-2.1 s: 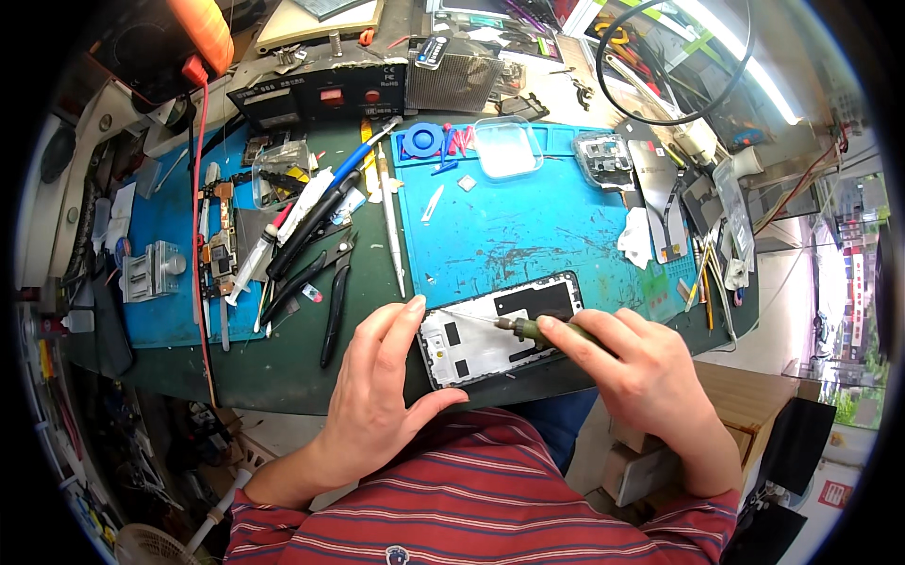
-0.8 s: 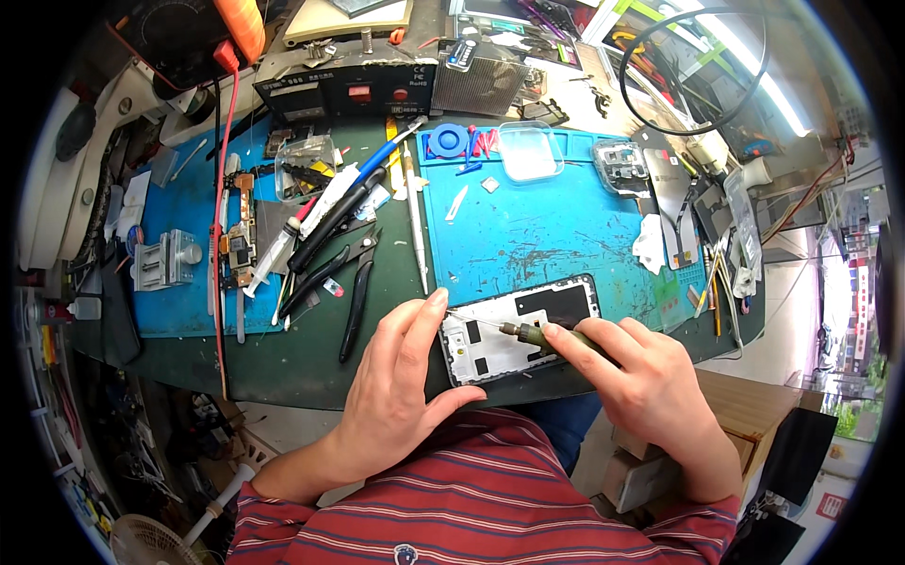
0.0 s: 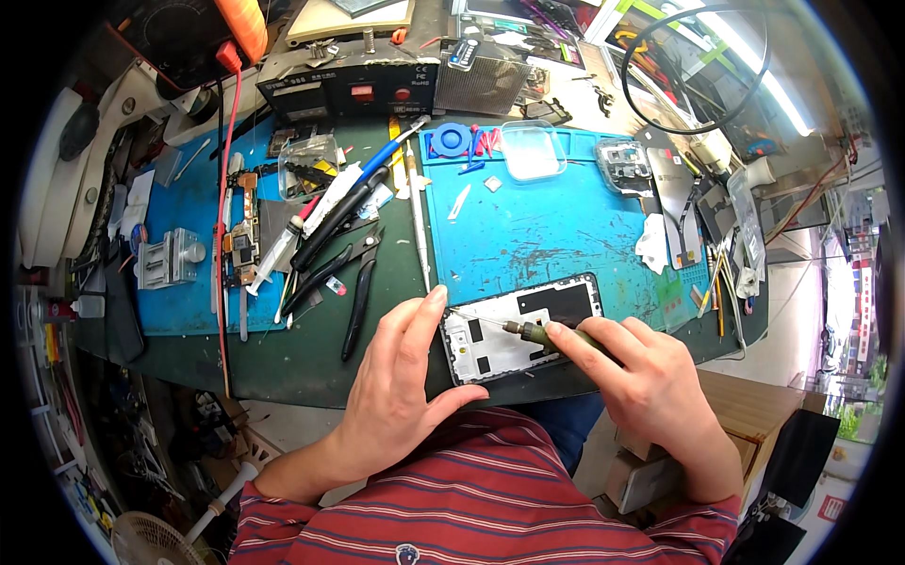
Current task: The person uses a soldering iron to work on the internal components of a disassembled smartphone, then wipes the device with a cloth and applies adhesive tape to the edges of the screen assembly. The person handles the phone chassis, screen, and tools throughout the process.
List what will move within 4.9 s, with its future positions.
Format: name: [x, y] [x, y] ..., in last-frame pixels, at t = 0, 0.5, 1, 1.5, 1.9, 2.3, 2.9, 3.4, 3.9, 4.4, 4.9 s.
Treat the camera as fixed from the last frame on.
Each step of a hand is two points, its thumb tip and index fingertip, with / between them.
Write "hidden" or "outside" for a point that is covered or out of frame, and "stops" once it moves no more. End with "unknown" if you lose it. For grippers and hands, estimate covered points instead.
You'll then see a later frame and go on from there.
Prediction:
phone chassis with silver and black interior: [520, 329] [520, 329] [521, 328] [521, 328] [521, 329] [521, 329] [525, 331] [581, 432] [541, 417] [258, 450] [265, 456]
green electric rotary tool: [585, 343] [579, 348] [580, 347] [606, 340] [602, 346] [591, 347] [656, 354] [711, 407] [657, 371] [307, 350] [343, 243]
right hand: [603, 371]/[554, 327] [600, 371]/[549, 329] [599, 370]/[550, 327] [614, 363]/[587, 325] [616, 370]/[578, 325] [610, 374]/[570, 327] [631, 379]/[644, 322] [641, 398]/[675, 385] [614, 408]/[617, 371] [340, 412]/[321, 320] [311, 322]/[339, 236]

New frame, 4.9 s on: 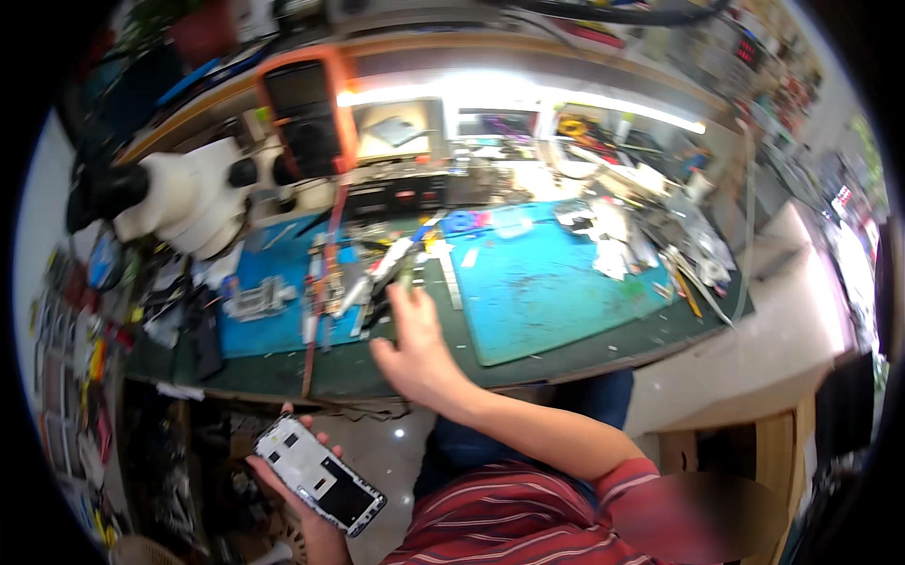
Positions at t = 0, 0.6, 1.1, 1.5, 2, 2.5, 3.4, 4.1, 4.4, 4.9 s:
phone chassis with silver and black interior: [320, 475] [450, 420] [481, 377] [481, 360] [509, 355] [512, 352] [530, 406] [519, 367] [494, 323] [487, 318]
clear plastic bag: [694, 226] [694, 226] [699, 234] [695, 214] [686, 229] [675, 249] stops
blue toothbrush: hidden hidden hidden hidden hidden [734, 215] [610, 377] [598, 376] [566, 412] [536, 428]
left hand: [243, 454]/[284, 406] [384, 365]/[464, 356] [432, 313]/[503, 311] [440, 298]/[501, 296] [458, 292]/[528, 297] [461, 293]/[535, 296] [490, 334]/[563, 348] [479, 287]/[550, 299] [424, 283]/[516, 261] [406, 295]/[489, 248]
right hand: [380, 340]/[400, 283] [689, 304]/[694, 293] [725, 274]/[730, 268] [702, 251]/[705, 253] [707, 259]/[713, 264] [723, 214]/[723, 220] [653, 355]/[633, 335] [627, 401]/[605, 380] [590, 429]/[574, 401] [567, 439]/[554, 414]

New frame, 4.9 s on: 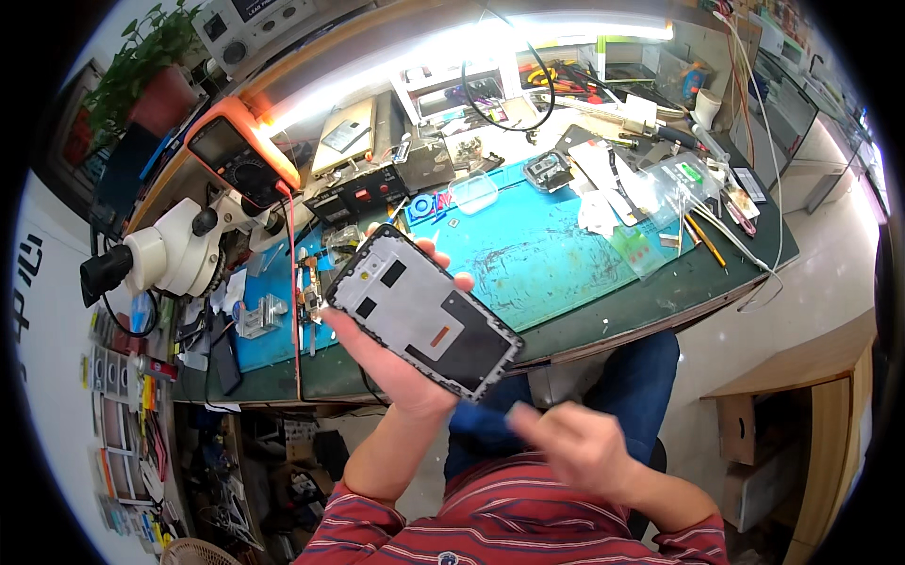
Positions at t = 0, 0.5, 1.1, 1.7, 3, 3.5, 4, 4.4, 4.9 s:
phone chassis with silver and black interior: [423, 311] [458, 337] [490, 371] [481, 373] [448, 343] [418, 328] [417, 324] [464, 277] [474, 311]
blue toothbrush: [509, 424] [522, 413] [541, 348] [514, 418] [506, 464] [530, 407] [671, 247] [680, 153] hidden
left hand: [313, 306]/[396, 238] [359, 304]/[418, 241] [410, 306]/[502, 279] [413, 294]/[507, 286] [380, 276]/[450, 250] [320, 294]/[376, 239] [317, 307]/[360, 246] [483, 314]/[390, 251] [416, 339]/[441, 332]
right hand: [553, 433]/[525, 409] [567, 428]/[528, 397] [589, 360]/[557, 314] [568, 415]/[515, 401] [555, 450]/[516, 435] [564, 413]/[535, 399] [684, 299]/[685, 253] [672, 176]/[671, 160] [604, 191]/[633, 179]

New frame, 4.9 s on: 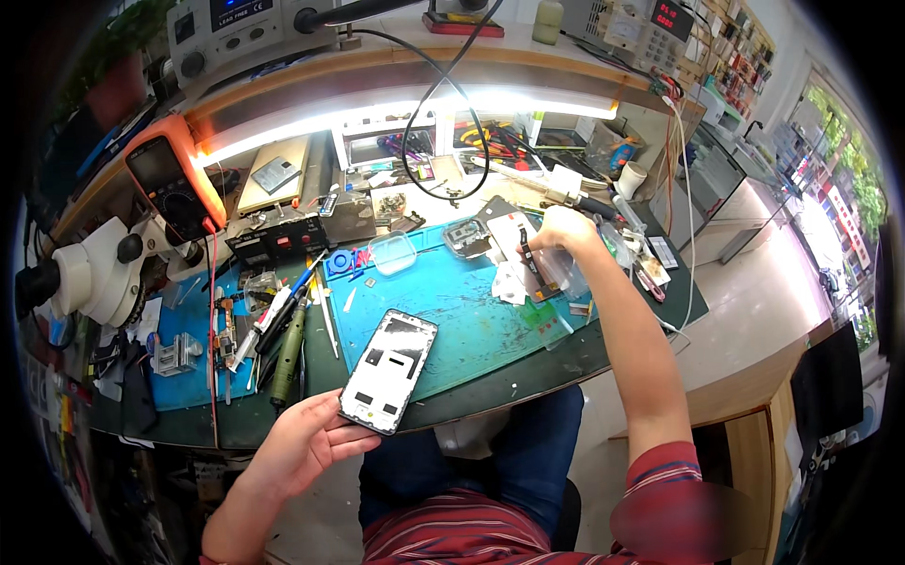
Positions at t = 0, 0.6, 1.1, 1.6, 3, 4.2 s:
phone chassis with silver and black interior: [389, 370] [405, 369] [408, 336] [407, 314] [396, 328] [426, 382]
phone screen panel with flex cable: [525, 256] [543, 220] [581, 233] [521, 250] [475, 331] [480, 320]
left hand: [334, 396]/[356, 388] [358, 351]/[432, 373] [356, 336]/[434, 340] [402, 351]/[433, 302] [336, 328]/[433, 325] [358, 378]/[447, 392]
right hand: [519, 255]/[549, 243] [546, 199]/[548, 208] [591, 232]/[573, 221] [502, 295]/[507, 242] [483, 327]/[499, 328] [444, 396]/[445, 376]

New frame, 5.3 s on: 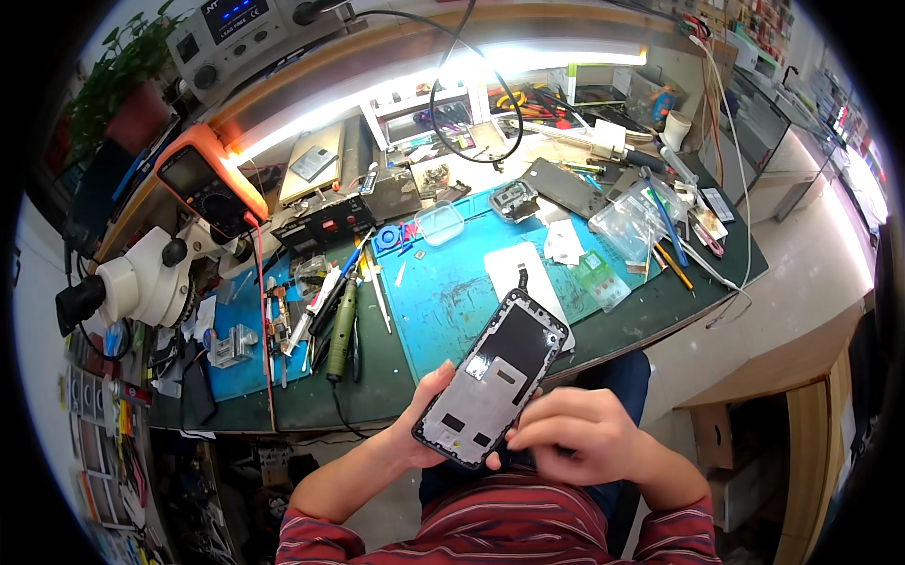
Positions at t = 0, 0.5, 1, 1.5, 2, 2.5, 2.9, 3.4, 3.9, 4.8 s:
phone chassis with silver and black interior: [491, 379] [505, 400] [491, 390] [390, 324] [369, 304] [391, 327] [396, 330] [414, 338] [429, 324] [423, 326]
phone screen panel with flex cable: [523, 287] [523, 287] [523, 287] [522, 301] [519, 294] [529, 273] [506, 309] [480, 311] [440, 321] [434, 322]
left hand: [432, 350]/[518, 376] [447, 371]/[524, 404] [442, 359]/[525, 389] [420, 370]/[362, 297] [393, 341]/[385, 275] [365, 362]/[433, 290] [392, 381]/[429, 288] [436, 405]/[447, 297] [437, 371]/[459, 306] [423, 365]/[441, 290]
right hand: [533, 444]/[520, 438] [522, 427]/[491, 397] [563, 338]/[562, 308] [520, 348]/[559, 284] [540, 300]/[526, 286] [589, 281]/[521, 264] [497, 399]/[509, 297] [475, 407]/[495, 310] [450, 395]/[461, 308] [439, 387]/[454, 327]

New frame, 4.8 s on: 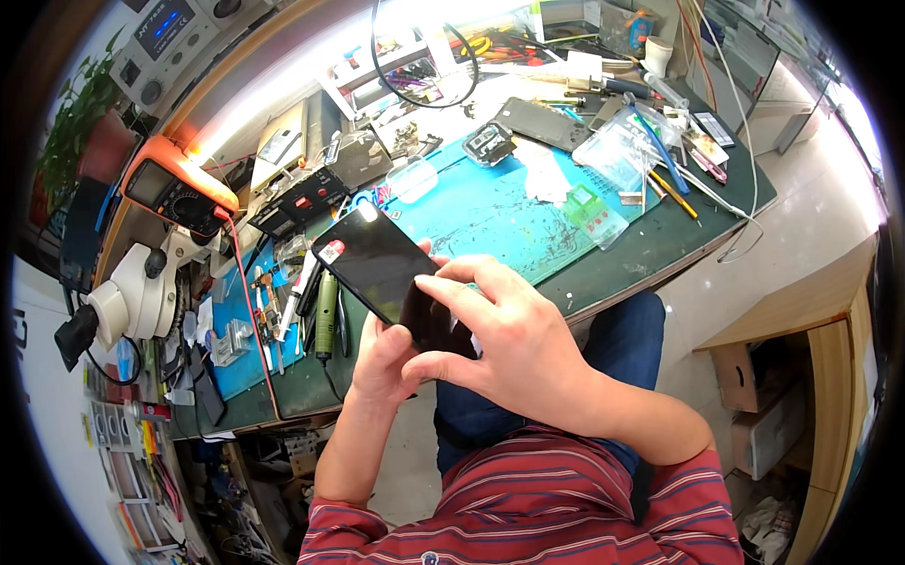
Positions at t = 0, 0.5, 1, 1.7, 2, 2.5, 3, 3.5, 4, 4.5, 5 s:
phone chassis with silver and black interior: [396, 287] [369, 313] [358, 334] [402, 341] [395, 352] [400, 358] [470, 386] [470, 389] [468, 389] [488, 387] [490, 386]
phone screen panel with flex cable: [397, 280] [370, 309] [357, 332] [399, 343] [391, 354] [399, 359] [471, 393] [471, 393] [468, 392] [486, 393] [487, 391]
left hand: [397, 329]/[418, 246] [311, 350]/[390, 251] [316, 397]/[363, 269] [377, 349]/[380, 305] [378, 368]/[373, 316] [403, 373]/[391, 315] [439, 376]/[450, 339] [438, 377]/[454, 341] [437, 368]/[451, 334] [450, 367]/[454, 327] [449, 373]/[462, 332]
right hand: [420, 351]/[429, 283] [451, 347]/[427, 349] [417, 398]/[406, 370] [462, 384]/[448, 358] [461, 385]/[453, 373] [474, 393]/[456, 374] [521, 419]/[509, 401] [521, 423]/[514, 404] [521, 429]/[511, 408] [529, 425]/[515, 419] [529, 426]/[516, 413]

